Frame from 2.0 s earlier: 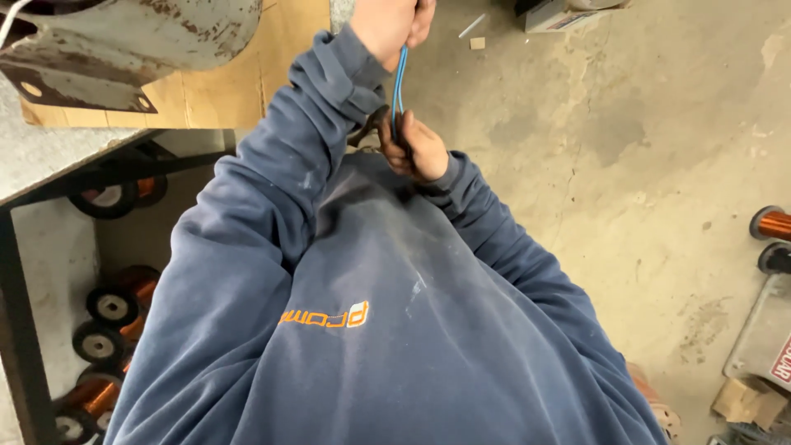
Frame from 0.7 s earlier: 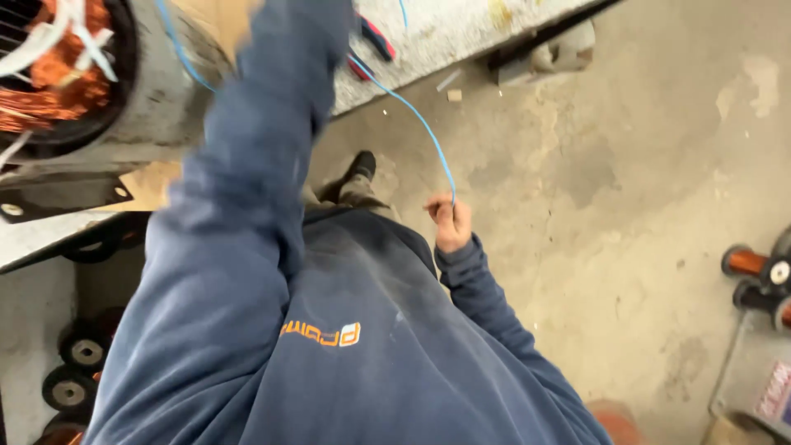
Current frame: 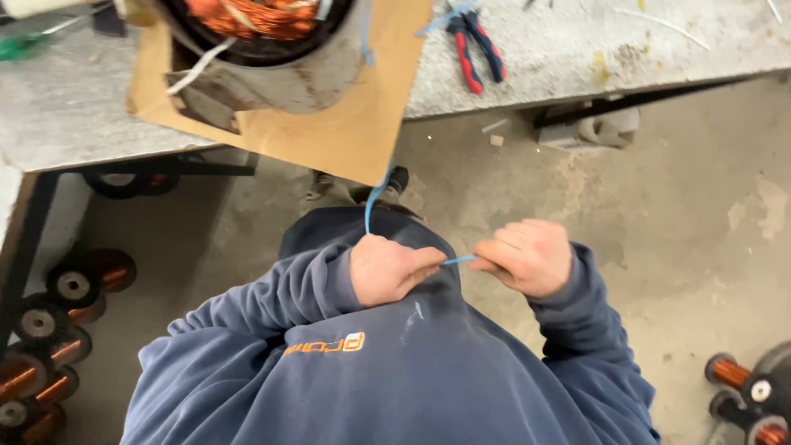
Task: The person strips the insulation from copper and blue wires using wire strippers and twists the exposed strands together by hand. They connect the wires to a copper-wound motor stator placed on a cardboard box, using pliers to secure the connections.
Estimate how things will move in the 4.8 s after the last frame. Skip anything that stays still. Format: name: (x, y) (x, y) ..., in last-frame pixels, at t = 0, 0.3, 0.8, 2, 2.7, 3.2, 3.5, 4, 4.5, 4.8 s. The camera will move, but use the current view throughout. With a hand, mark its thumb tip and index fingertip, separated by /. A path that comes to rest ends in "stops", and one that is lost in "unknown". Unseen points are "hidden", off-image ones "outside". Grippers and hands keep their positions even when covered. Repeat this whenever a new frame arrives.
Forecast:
blue insulated wire: (414, 262) (362, 243) (318, 233) (401, 209) (418, 232) (426, 232) (429, 243) (428, 244) (426, 248) (424, 250)
red and navy cutting pliers: (472, 44) (472, 44) (472, 44) (434, 221) (430, 229) (434, 232) (431, 230) (428, 231) stops
left hand: (426, 275)/(440, 261) (369, 249)/(376, 243) (324, 239)/(337, 215) (399, 220)/(408, 223) (419, 243)/(418, 246) (418, 239)/(421, 239) (420, 243)/(421, 257) (416, 243)/(413, 267) (417, 256)/(411, 252) (415, 254)/(410, 252)
right hand: (470, 265)/(483, 252) (417, 237)/(427, 229) (371, 231)/(375, 222) (428, 236)/(427, 210) (413, 239)/(422, 204) (421, 231)/(429, 209) (410, 237)/(428, 204) (404, 225)/(425, 203) (415, 233)/(420, 207) (413, 237)/(421, 210)

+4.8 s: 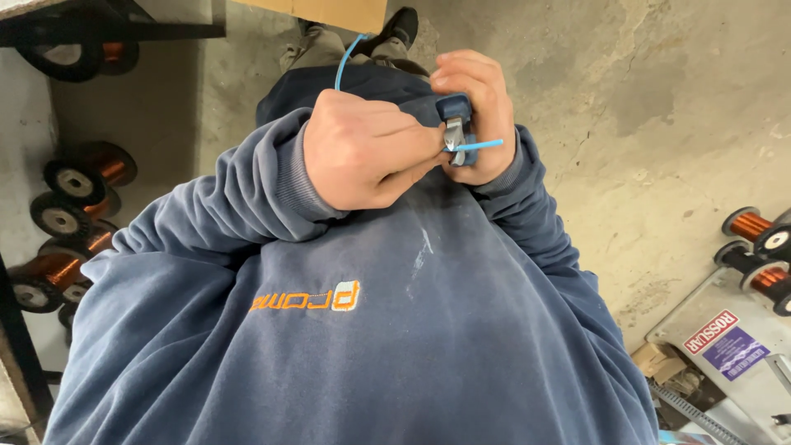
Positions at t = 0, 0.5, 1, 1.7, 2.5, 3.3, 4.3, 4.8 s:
blue insulated wire: (450, 148) (407, 128) (428, 147) (413, 144) (304, 122) hidden hidden outside
red and navy cutting pliers: (456, 127) (462, 175) (480, 186) (580, 168) outside outside stops
left hand: (437, 154)/(430, 153) (446, 199)/(440, 196) (450, 214)/(463, 209) (411, 177)/(426, 186) (356, 172)/(378, 153) unknown
right hand: (431, 123)/(444, 81) (428, 191)/(438, 156) (444, 212)/(451, 167) (510, 172)/(537, 145) outside outside outside outside

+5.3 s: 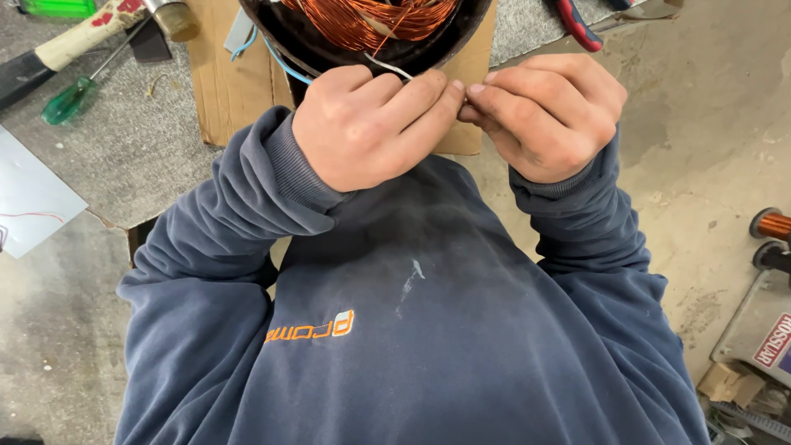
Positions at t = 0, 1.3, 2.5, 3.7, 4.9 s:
blue insulated wire: (294, 74) (335, 66) (329, 69) (344, 69) (354, 63)
left hand: (421, 108)/(443, 76) (446, 107)/(472, 80) (434, 110)/(465, 79) (445, 99)/(475, 76) (457, 91)/(481, 73)
right hand: (470, 93)/(481, 85) (455, 98)/(493, 70) (468, 102)/(469, 99) (489, 117)/(480, 108) (484, 90)/(494, 83)

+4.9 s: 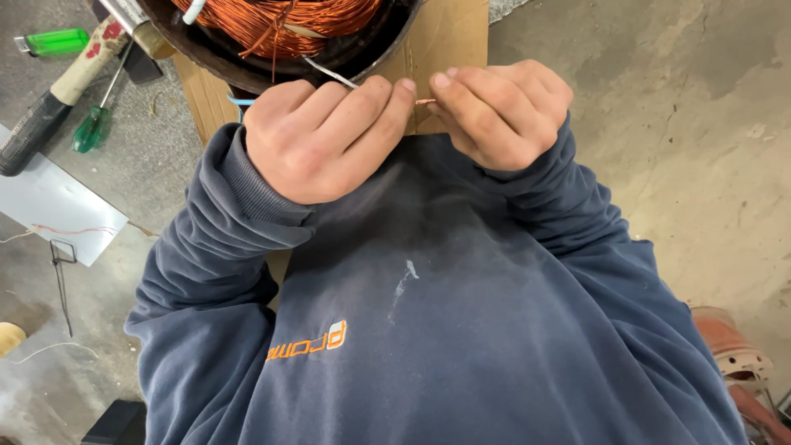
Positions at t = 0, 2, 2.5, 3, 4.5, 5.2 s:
red and navy cutting pliers: hidden hidden (469, 114) (423, 100) (402, 101) (611, 88)
left hand: (386, 103)/(404, 82) (388, 130)/(420, 102) (390, 134)/(393, 121) (378, 131)/(378, 99) (366, 130)/(370, 93) (345, 164)/(355, 150)

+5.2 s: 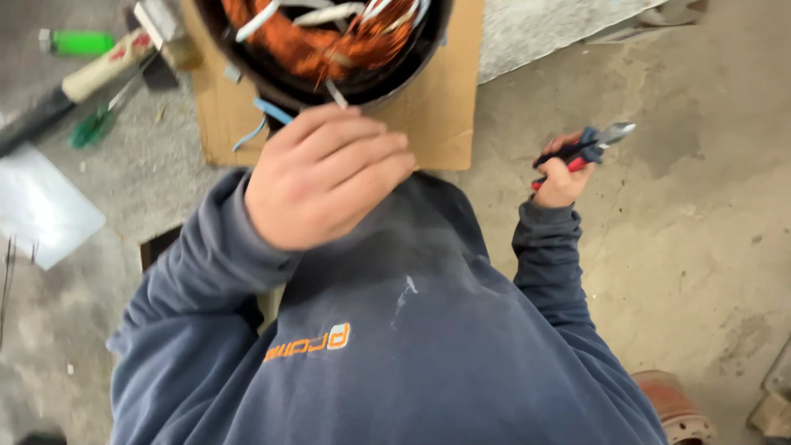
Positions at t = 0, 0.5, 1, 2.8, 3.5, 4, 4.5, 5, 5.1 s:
blue insulated wire: (277, 114) outside stops
red and navy cutting pliers: (583, 150) (604, 15) outside hidden hidden hidden hidden hidden hidden
copper-wound motor stator: (324, 31) (324, 31) (324, 31) outside outside outside outside outside outside
flat brown cardboard sheet: (340, 93) (340, 93) (340, 93) (388, 78) (361, 66) (363, 65) (380, 68) (365, 86) (365, 86)
left hand: (387, 169)/(403, 155) (200, 132)/(187, 135) (101, 44)/(80, 22) unknown
right hand: (547, 166)/(567, 143) outside outside (445, 3)/outside (406, 115)/(417, 81) (509, 31)/(508, 11) (522, 6)/outside (509, 23)/outside (509, 19)/outside

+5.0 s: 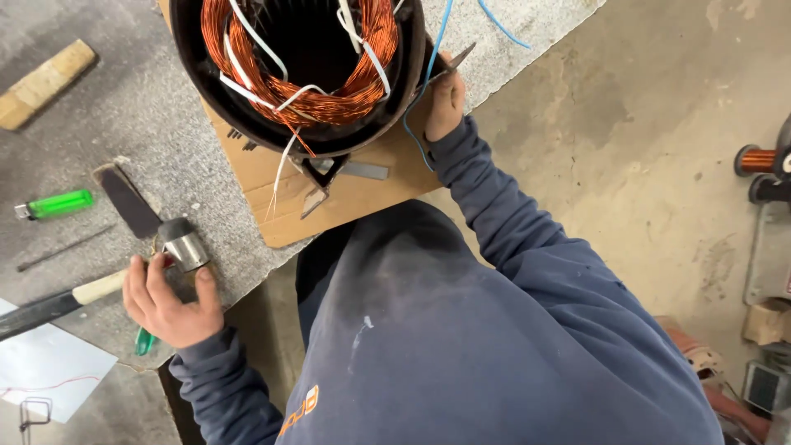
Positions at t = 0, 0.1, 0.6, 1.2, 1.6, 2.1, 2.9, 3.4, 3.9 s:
blue insulated wire: (436, 47) (436, 47) (436, 47) (436, 47) (436, 47) (431, 56) (475, 106) (474, 143) (472, 140)
blue insulated wire: (497, 22) (497, 22) (497, 22) (497, 22) (497, 22) outside (474, 116) (480, 134) (484, 126)
left hand: (203, 268)/(162, 258) (200, 265)/(156, 256) (226, 252)/(208, 222) (318, 288)/(315, 276) (416, 207)/(399, 179) (439, 136)/(420, 115) (462, 162)/(459, 118) stops
right hand: (449, 81)/(427, 52) (448, 77)/(428, 51) (447, 73)/(440, 51) (402, 180)/(395, 172) (496, 4)/outside (487, 32)/(495, 27) (471, 145)/(472, 138) stops

